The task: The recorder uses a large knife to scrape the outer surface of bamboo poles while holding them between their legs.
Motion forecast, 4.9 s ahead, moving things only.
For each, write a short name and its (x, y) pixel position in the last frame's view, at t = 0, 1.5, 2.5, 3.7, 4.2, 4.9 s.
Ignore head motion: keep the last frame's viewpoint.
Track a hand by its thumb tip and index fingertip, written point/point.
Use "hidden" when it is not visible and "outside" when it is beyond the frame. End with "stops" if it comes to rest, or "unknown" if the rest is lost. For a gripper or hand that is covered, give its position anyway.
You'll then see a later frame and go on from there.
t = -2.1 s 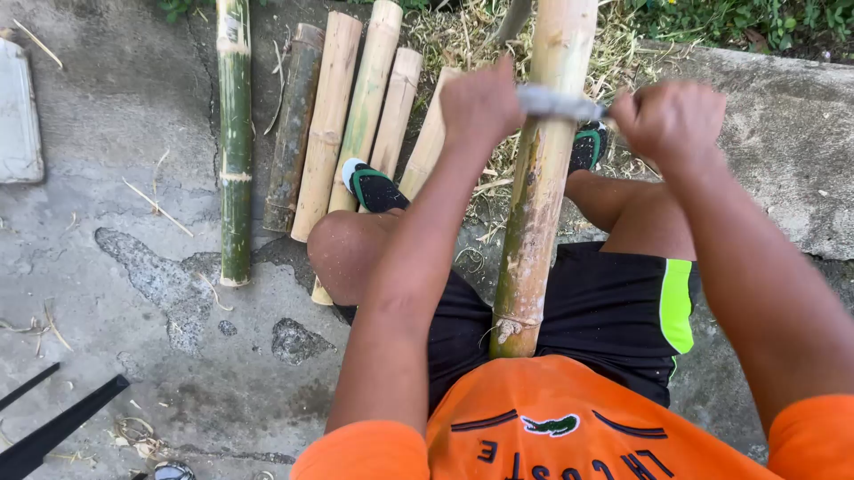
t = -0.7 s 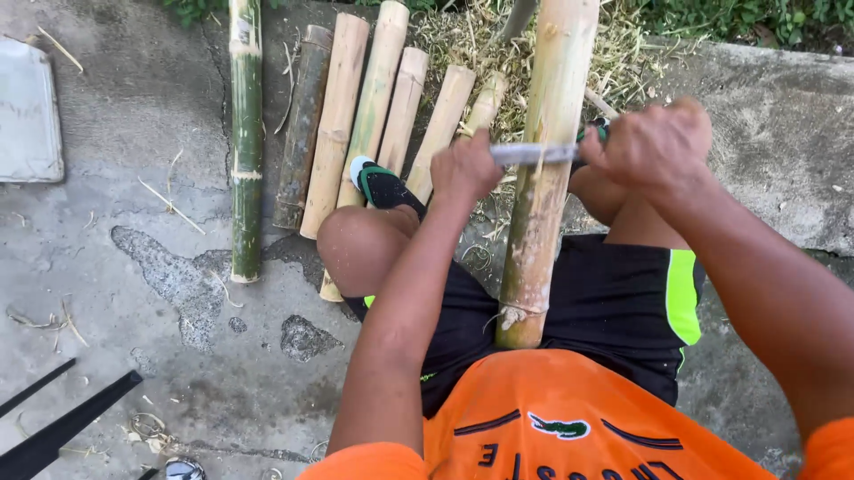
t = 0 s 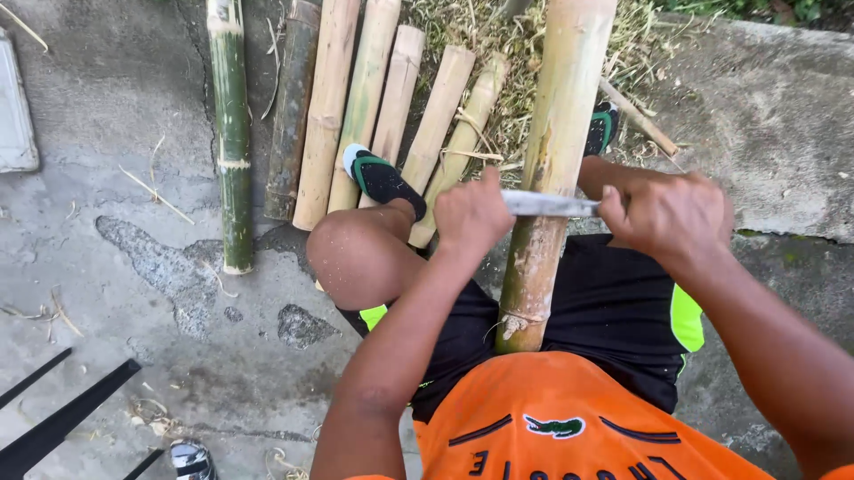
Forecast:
large knife: (558, 205) (562, 136) (571, 185) (562, 112) (555, 162) (579, 68)
left hand: (502, 188)/(488, 177) (505, 129)/(500, 130) (514, 193)/(507, 183) (511, 107)/(505, 106) (505, 162)/(496, 159) (514, 56)/(509, 43)
right hand: (610, 183)/(643, 217) (619, 113)/(676, 150) (620, 179)/(660, 202) (612, 83)/(667, 128) (601, 139)/(656, 177) (645, 45)/(675, 97)

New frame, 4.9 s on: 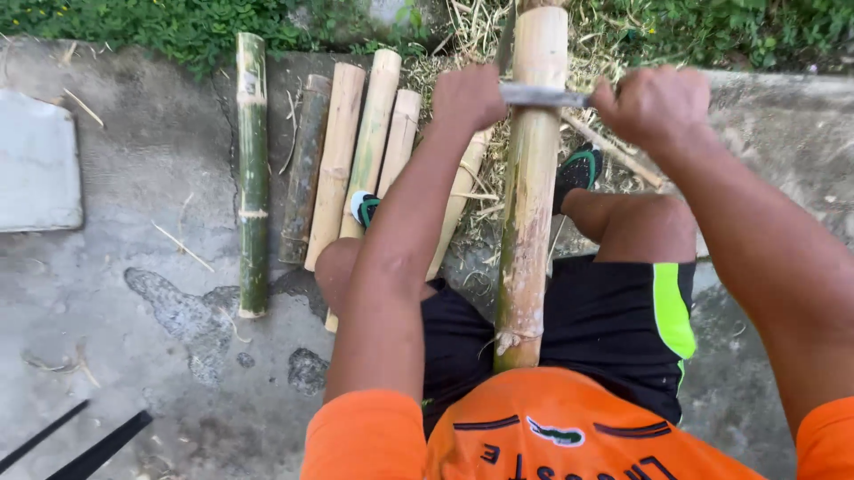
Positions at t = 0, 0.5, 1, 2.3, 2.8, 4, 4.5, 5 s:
large knife: (550, 97) (540, 171) (539, 138) (542, 204) (525, 196) (541, 224) (535, 162) (542, 207)
left hand: (494, 92)/(489, 83) (491, 166)/(481, 162) (498, 143)/(491, 142) (502, 222)/(501, 210) (531, 269)/(525, 255) (496, 224)/(481, 195) (487, 160)/(473, 136) (502, 212)/(481, 179)
right hand: (602, 74)/(637, 115) (588, 147)/(619, 171) (580, 121)/(644, 149) (572, 186)/(629, 210) (571, 184)/(613, 198) (579, 206)/(600, 223) (577, 144)/(596, 164) (575, 191)/(593, 206)

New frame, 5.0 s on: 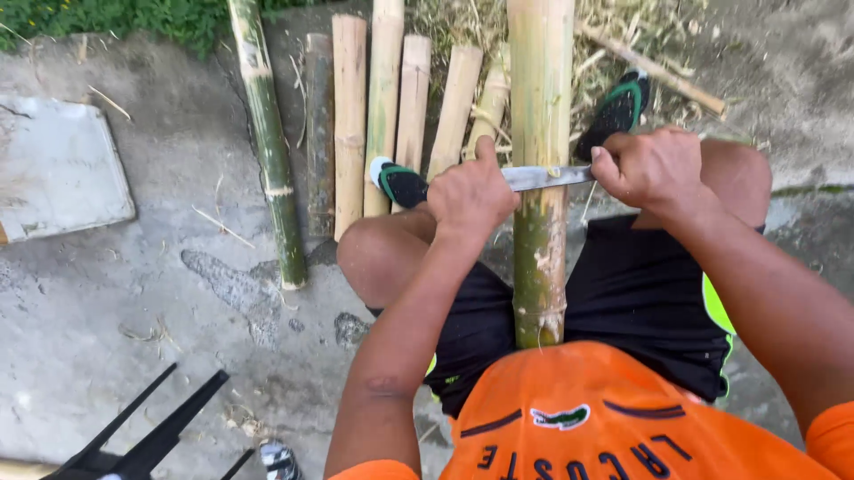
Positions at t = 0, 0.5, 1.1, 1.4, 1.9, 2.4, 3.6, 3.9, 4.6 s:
large knife: (554, 176) (554, 83) (553, 123) (550, 181) (560, 89) (557, 212) (555, 92) (537, 201) (532, 195)
left hand: (506, 186)/(481, 150) (499, 86)/(482, 58) (508, 125)/(484, 96) (499, 194)/(481, 157) (500, 91)/(490, 55) (507, 218)/(493, 186) (496, 88)/(489, 59) (489, 200)/(485, 170) (491, 189)/(487, 152)
right hand: (594, 154)/(620, 168) (615, 57)/(646, 93) (607, 94)/(639, 110) (596, 160)/(629, 170) (622, 63)/(659, 91) (604, 184)/(652, 201) (615, 68)/(670, 109) (572, 188)/(626, 214) (564, 171)/(633, 201)

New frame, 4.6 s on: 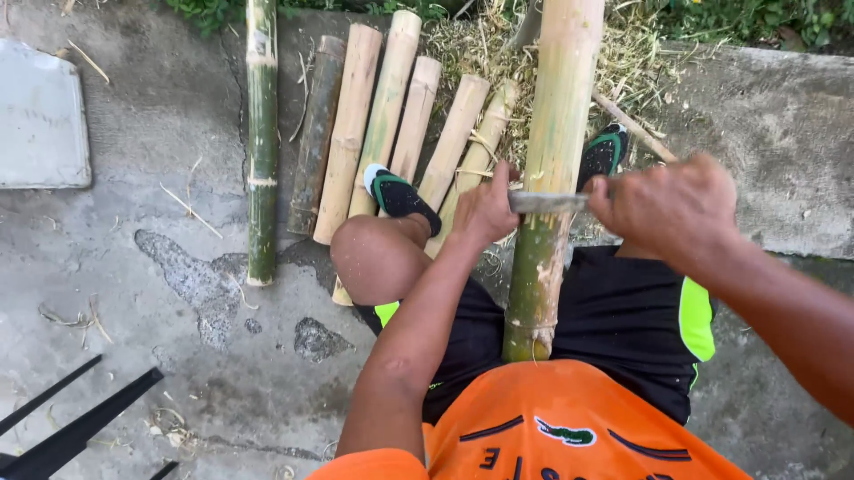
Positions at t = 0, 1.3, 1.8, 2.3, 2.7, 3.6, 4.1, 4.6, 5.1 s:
large knife: (558, 203) (573, 24) (581, 122) (562, 171) (618, 123) (623, 131) (578, 205) (709, 73) (606, 132)
thick, partly scraped bamboo pole: (554, 160) (554, 160) (544, 189) (530, 246) (537, 254) (538, 249) (529, 249) stops
left hand: (512, 197)/(513, 161) (513, 18)/outside (554, 232)/(531, 190) (519, 304)/(524, 262) (522, 315)/(521, 269) (530, 321)/(514, 256) (526, 320)/(517, 278) (523, 328)/(491, 266) (526, 329)/(502, 276)
right hand: (596, 179)/(660, 212) (628, 19)/(646, 56) (606, 135)/(628, 152) (608, 176)/(632, 191) (621, 175)/(639, 189) (648, 166)/(660, 178) (609, 215)/(633, 210) (693, 140)/(688, 174) (650, 161)/(654, 169)

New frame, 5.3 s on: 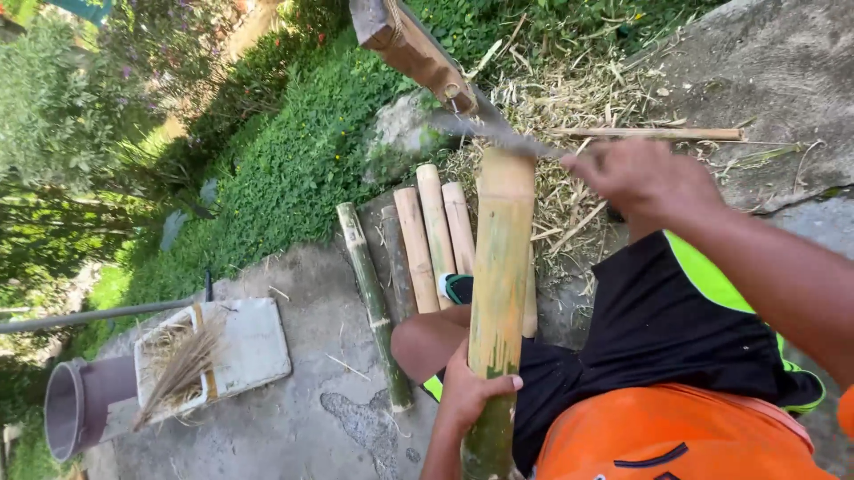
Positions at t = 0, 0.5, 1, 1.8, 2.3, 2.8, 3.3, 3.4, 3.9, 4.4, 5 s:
large knife: (527, 145) (527, 186) (539, 150) (519, 218) (506, 253) (589, 202) (697, 136) (698, 183) (689, 259) (629, 262) (632, 256)
thick, partly scraped bamboo pole: (498, 307) (499, 301) (498, 304) (492, 295) (485, 291) (480, 290) (505, 274) (527, 259) (572, 235) (527, 216) (511, 239)
left hand: (516, 379)/(495, 333) (512, 384)/(503, 342) (508, 383)/(500, 338) (517, 346)/(474, 318) (502, 348)/(454, 313) (493, 355)/(448, 316) (455, 291)/(463, 242) (465, 263)/(490, 223) (519, 226)/(566, 193) (484, 220)/(446, 197) (552, 307)/(530, 288)
right hand: (569, 160)/(605, 174) (571, 176)/(608, 187) (579, 174)/(610, 190) (546, 230)/(578, 229) (549, 228)/(579, 229) (642, 119)/(660, 152) (688, 208)/(677, 215) (705, 247)/(687, 264) (698, 334)/(691, 322) (607, 324)/(617, 325) (620, 282)/(630, 284)

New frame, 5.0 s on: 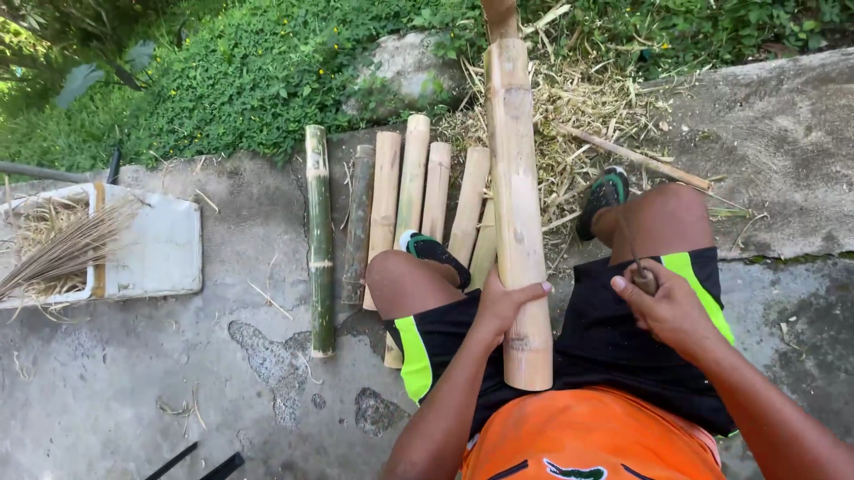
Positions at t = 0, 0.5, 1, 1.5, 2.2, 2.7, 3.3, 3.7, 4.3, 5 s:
large knife: (635, 260) (587, 165) (544, 203) (537, 223) (533, 96) (537, 195) (542, 167) (533, 176) (538, 212) (528, 136)
thick, partly scraped bamboo pole: (518, 211) (520, 217) (531, 190) stops
left hand: (546, 287)/(524, 263) (524, 264)/(490, 245) (486, 211)/(473, 159) (489, 221)/(480, 207) (480, 103)/(474, 94) (492, 203)/(477, 190) (493, 172)/(486, 151) (490, 180)/(477, 166) (499, 226)/(491, 206) (494, 151)/(476, 131)
right hand: (616, 280)/(622, 285) (604, 223)/(625, 233) (573, 220)/(593, 209) (539, 230)/(591, 226) (538, 117)/(589, 117) (541, 210)/(585, 198) (549, 175)/(609, 180) (535, 181)/(594, 187) (542, 215)/(607, 216) (535, 138)/(597, 132)

